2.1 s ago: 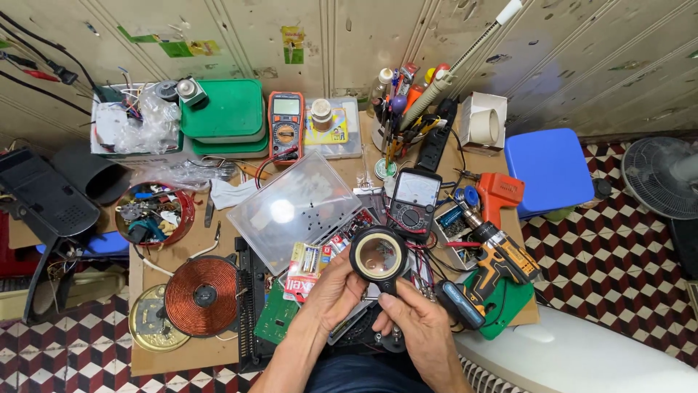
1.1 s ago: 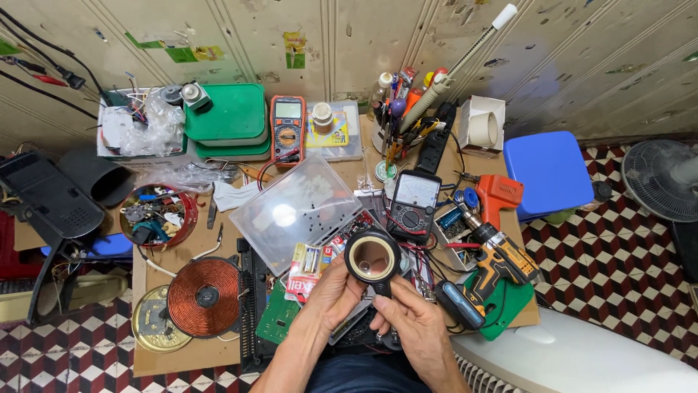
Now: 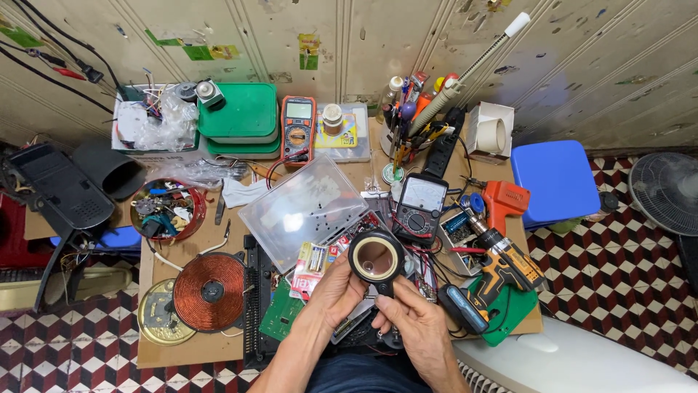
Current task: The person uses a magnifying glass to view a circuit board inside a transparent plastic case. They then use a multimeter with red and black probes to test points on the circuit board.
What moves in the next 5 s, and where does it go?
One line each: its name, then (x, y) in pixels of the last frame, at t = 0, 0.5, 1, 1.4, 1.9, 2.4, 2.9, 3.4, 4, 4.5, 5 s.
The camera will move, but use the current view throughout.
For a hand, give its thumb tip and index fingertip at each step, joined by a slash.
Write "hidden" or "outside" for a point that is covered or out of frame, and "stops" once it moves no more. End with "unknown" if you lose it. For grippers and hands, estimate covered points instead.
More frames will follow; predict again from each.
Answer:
black magnifying glass with cream lens ring: (378, 270) (379, 270) (379, 271) (395, 269) (456, 276) (456, 274) (449, 271) stops
left hand: (362, 252)/(369, 241) (363, 252)/(369, 241) (362, 254)/(370, 243) (343, 242)/(350, 235) (312, 224)/(316, 218) (367, 252)/(369, 235) (368, 249)/(368, 234) (374, 252)/(367, 235) (372, 240)/(366, 237) (368, 245)/(365, 245) (380, 257)/(367, 245)
right hand: (381, 303)/(374, 286) (382, 303)/(375, 284) (382, 304)/(375, 285) (397, 299)/(388, 288) (453, 301)/(441, 291) (452, 297)/(440, 292) (447, 293)/(436, 295) (445, 292)/(433, 288) (444, 291)/(432, 288) (444, 291)/(432, 285) (442, 293)/(430, 291)

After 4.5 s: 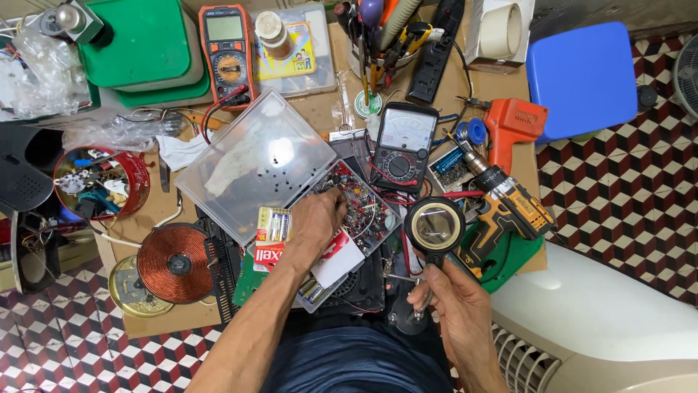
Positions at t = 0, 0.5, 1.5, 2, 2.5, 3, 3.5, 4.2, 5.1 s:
left hand: (343, 204)/(340, 203) (359, 217)/(343, 203) (352, 210)/(350, 203) (352, 198)/(347, 189) (356, 218)/(354, 218) (357, 213)/(348, 204) (357, 214)/(347, 202) (361, 218)/(348, 209) (349, 201)/(347, 194)

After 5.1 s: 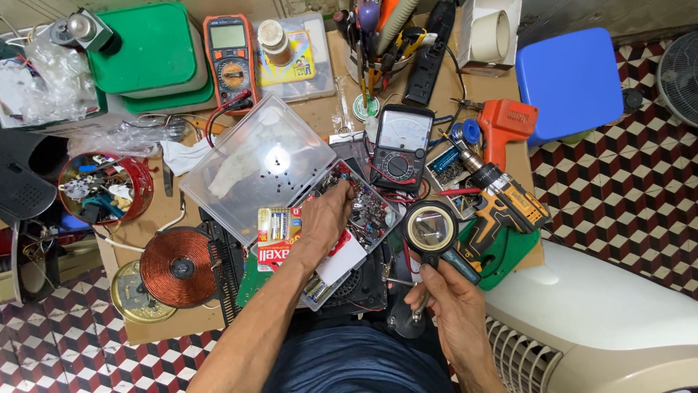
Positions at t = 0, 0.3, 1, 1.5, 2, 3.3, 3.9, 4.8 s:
left hand: (348, 202)/(346, 195) (353, 212)/(356, 204) (361, 212)/(360, 207) (362, 213)/(356, 201) (359, 209)/(354, 199) (362, 212)/(361, 203) (358, 200)/(353, 202) (358, 213)/(357, 198)

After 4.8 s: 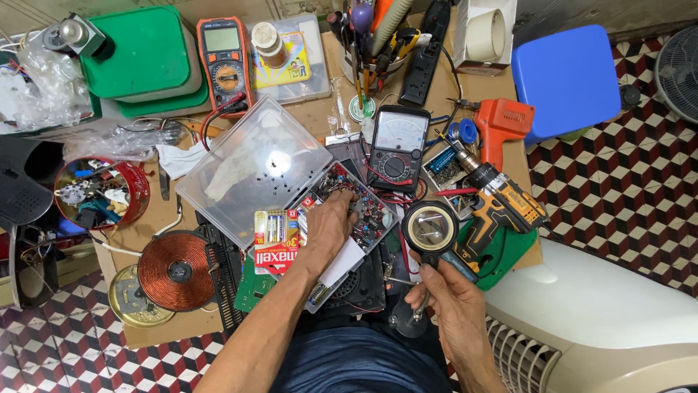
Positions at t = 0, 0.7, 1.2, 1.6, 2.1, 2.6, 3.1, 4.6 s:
black magnifying glass with cream lens ring: (430, 242) (429, 243) (431, 241) (431, 242) (427, 241) (409, 246) (357, 253) (332, 258)
left hand: (354, 215)/(353, 199) (353, 212)/(348, 200) (357, 205)/(353, 201) (353, 203)/(349, 201) (335, 210)/(339, 205) (330, 223)/(337, 217) (313, 217)/(327, 213) (323, 219)/(333, 209)
right hand: (427, 269)/(414, 257) (426, 270)/(414, 259) (427, 269)/(415, 256) (428, 269)/(415, 256) (424, 269)/(411, 254) (407, 276)/(390, 260) (359, 292)/(350, 280) (342, 297)/(333, 273)

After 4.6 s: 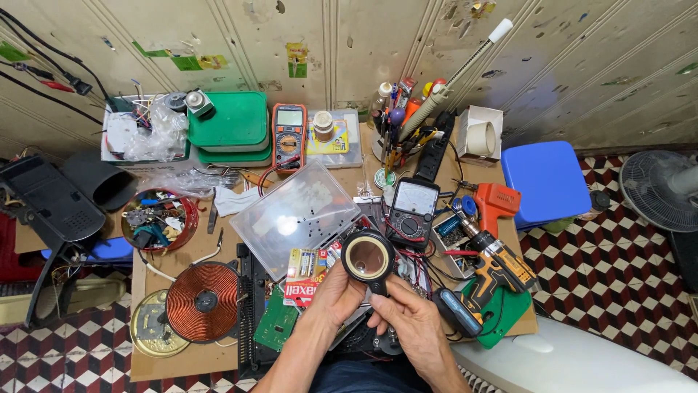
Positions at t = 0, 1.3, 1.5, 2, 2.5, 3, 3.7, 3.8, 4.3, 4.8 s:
black magnifying glass with cream lens ring: (370, 271) (372, 270) (372, 270) (371, 271) (371, 269) (370, 269) (370, 270) (370, 271) (370, 271) (384, 267)

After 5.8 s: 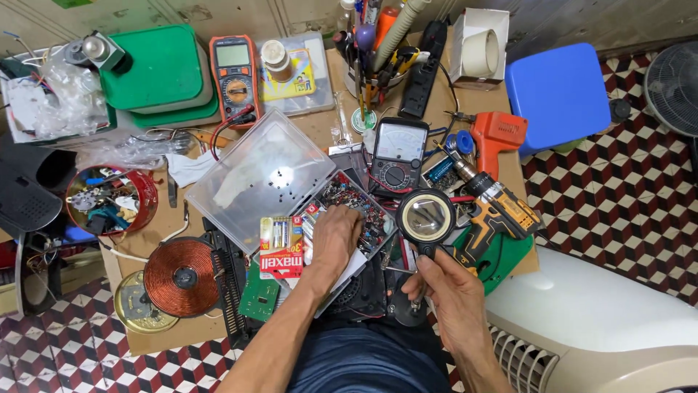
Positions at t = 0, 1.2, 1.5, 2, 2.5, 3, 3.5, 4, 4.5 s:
black magnifying glass with cream lens ring: (426, 234) (429, 235) (429, 239) (391, 237) (389, 234) (364, 244) (356, 249) stops
left hand: (360, 222)/(359, 217) (336, 210)/(338, 205) (328, 210)/(332, 205) (339, 221)/(347, 206) (343, 227)/(347, 208) stops
right hand: (424, 262)/(412, 257) (427, 266)/(415, 258) (427, 269)/(415, 258) (393, 268)/(380, 268) (388, 266)/(373, 256) (370, 278)/(360, 272) (361, 283)/(351, 266) stops

